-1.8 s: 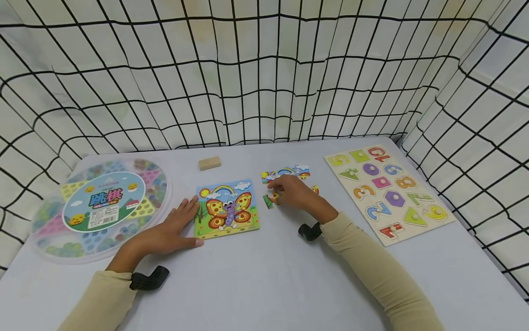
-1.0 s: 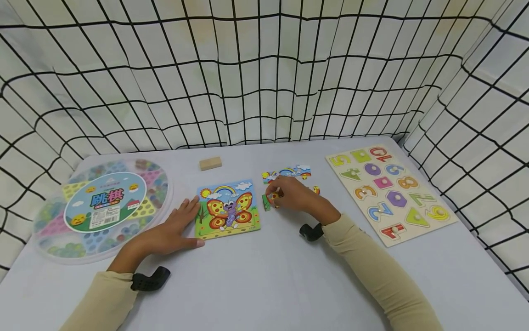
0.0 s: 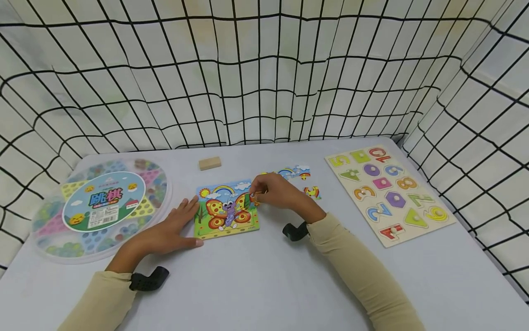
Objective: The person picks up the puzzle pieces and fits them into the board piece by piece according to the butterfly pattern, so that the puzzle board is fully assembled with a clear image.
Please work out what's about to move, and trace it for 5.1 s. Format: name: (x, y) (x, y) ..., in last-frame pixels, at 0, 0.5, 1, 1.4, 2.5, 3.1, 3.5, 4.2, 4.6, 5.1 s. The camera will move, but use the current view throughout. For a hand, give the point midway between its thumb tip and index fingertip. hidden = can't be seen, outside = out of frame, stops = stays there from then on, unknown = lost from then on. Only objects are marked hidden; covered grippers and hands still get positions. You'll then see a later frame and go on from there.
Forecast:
jigsaw piece with green tree and wing: (252, 200) (240, 201) (223, 206) (219, 207) (209, 208) stops
right hand: (244, 195) (231, 195) (214, 200) (211, 200) (201, 203) (199, 203) (199, 204) (199, 204) (199, 205) (204, 198)

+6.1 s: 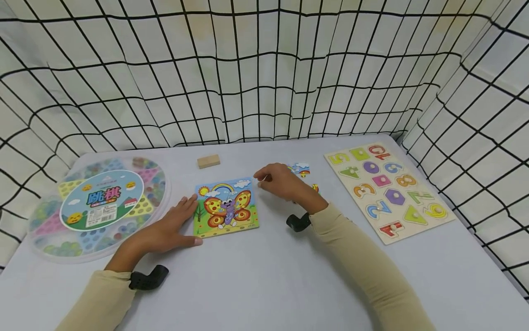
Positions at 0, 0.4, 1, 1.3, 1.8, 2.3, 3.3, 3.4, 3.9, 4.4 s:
jigsaw piece with purple butterfly face: (292, 193) (292, 193) (292, 193) (290, 191) (290, 193) (288, 195) (283, 197) (281, 196) (266, 194) (246, 197)
right hand: (246, 182) (270, 182) (277, 187) (275, 190) (276, 191) (276, 190) (272, 185) (270, 183) (256, 182) (239, 184)

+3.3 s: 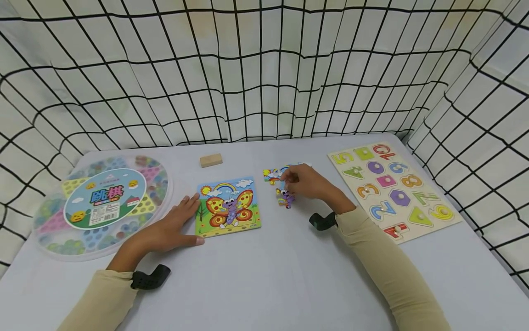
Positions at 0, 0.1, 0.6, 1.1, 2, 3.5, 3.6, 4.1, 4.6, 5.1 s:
jigsaw piece with purple butterfly face: (285, 197) (284, 196) (268, 194) (248, 196) (232, 203) (228, 204) stops
right hand: (275, 185) (273, 183) (258, 182) (241, 184) (223, 190) (216, 197) (215, 198) (215, 198) (223, 187) (252, 178)

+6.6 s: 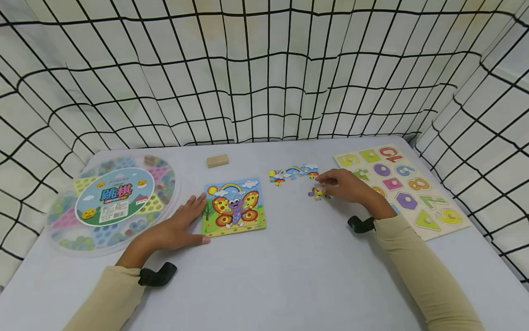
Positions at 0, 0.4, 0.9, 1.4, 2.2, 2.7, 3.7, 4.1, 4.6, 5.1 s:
jigsaw piece with yellow spotted wing: (319, 193) (319, 192) (319, 191) (314, 191) (292, 189) (276, 191) (248, 198) (248, 200) (247, 203) (247, 204)
right hand: (310, 185) (310, 188) (309, 189) (305, 185) (281, 184) (268, 186) (238, 192) (236, 194) (235, 198) (234, 199)

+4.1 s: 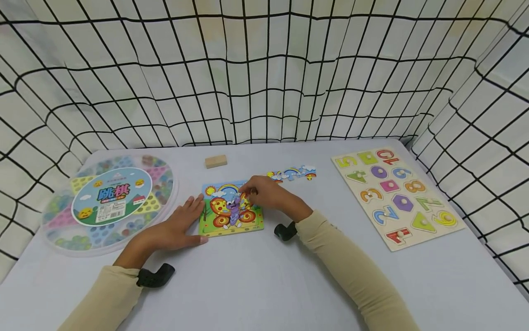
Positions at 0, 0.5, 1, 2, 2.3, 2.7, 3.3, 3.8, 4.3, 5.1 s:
right hand: (234, 195) (233, 198) (232, 200) (235, 194) (253, 176) (262, 176) stops

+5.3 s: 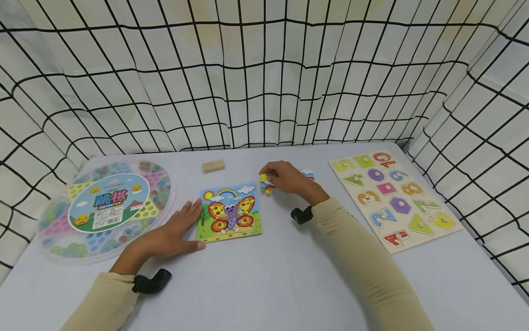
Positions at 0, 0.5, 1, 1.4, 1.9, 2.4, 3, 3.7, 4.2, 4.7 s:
jigsaw piece with yellow sun: (267, 183) (253, 181) (241, 186) (233, 186) (221, 192) (212, 196) stops
right hand: (254, 176) (241, 175) (229, 180) (221, 181) (211, 187) (202, 190) (198, 189) (200, 195) stops

